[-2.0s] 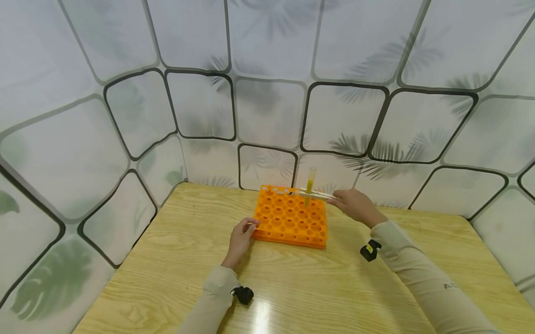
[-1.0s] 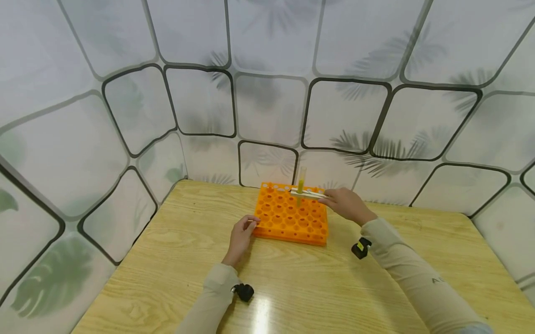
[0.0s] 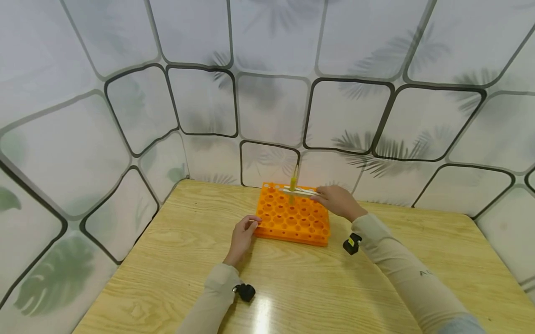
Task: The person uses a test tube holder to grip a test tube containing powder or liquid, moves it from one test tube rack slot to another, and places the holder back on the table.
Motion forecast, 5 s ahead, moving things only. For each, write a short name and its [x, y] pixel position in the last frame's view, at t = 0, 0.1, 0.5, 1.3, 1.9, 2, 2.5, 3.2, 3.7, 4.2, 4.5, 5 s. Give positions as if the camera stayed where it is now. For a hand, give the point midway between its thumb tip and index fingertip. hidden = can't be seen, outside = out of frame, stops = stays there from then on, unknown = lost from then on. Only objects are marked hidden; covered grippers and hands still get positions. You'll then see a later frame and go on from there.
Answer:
glass test tube with yellow liquid: [293, 185] [292, 185] [290, 185] [288, 188] [288, 190] [288, 191] stops
right hand: [312, 199] [312, 200] [311, 200] [307, 201] [308, 205] stops

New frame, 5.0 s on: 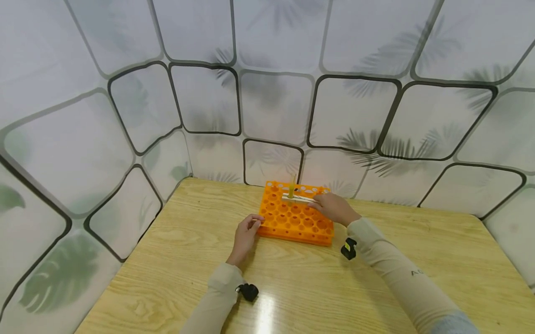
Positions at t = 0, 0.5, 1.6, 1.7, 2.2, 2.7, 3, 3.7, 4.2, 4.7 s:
wooden test tube holder: [302, 199] [301, 199] [302, 199] [302, 199] [302, 196] [303, 193] [303, 192] [303, 189] stops
right hand: [310, 208] [312, 209] [313, 207] [313, 207] [314, 205] [315, 202] [316, 200] [317, 197] stops

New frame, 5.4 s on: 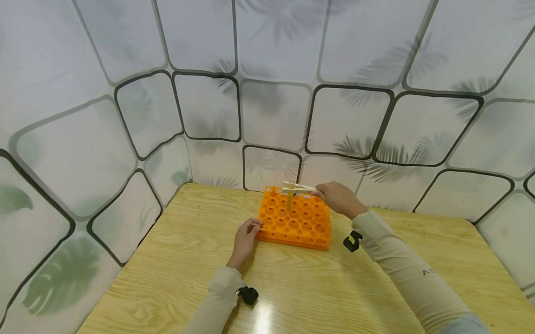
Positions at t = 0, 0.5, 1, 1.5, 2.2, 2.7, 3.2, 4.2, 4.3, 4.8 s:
wooden test tube holder: [303, 188] [303, 186] [303, 185] [303, 184] [305, 182] [309, 181] [313, 180] [326, 181] [327, 182] [332, 184]
right hand: [317, 197] [317, 195] [317, 194] [317, 193] [320, 191] [324, 190] [327, 190] [338, 191] stops

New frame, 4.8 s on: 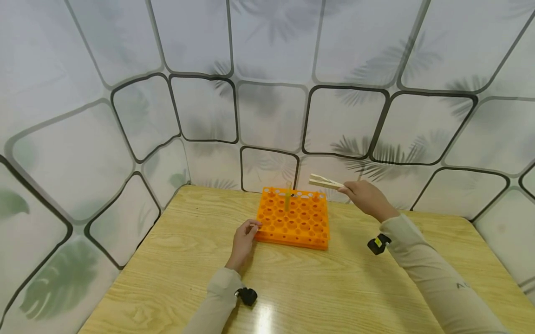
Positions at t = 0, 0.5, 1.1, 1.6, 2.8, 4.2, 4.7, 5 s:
wooden test tube holder: [329, 184] [333, 188] [338, 192] [341, 195] [353, 205] [375, 215] [387, 218] [396, 220]
right hand: [339, 193] [343, 196] [348, 201] [355, 206] [362, 212] [383, 230] [396, 234] [402, 236]

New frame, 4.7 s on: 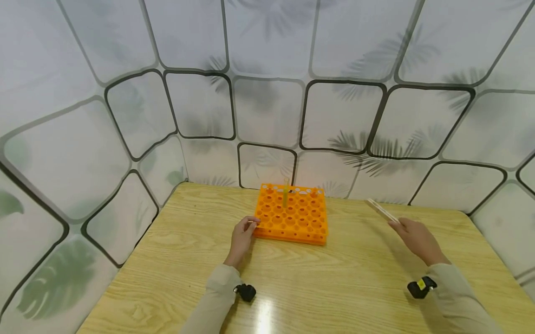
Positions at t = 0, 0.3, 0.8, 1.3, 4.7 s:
wooden test tube holder: [385, 212] [393, 214] [411, 216] [428, 220] hidden
right hand: [394, 228] [399, 230] [417, 234] [430, 236] unknown

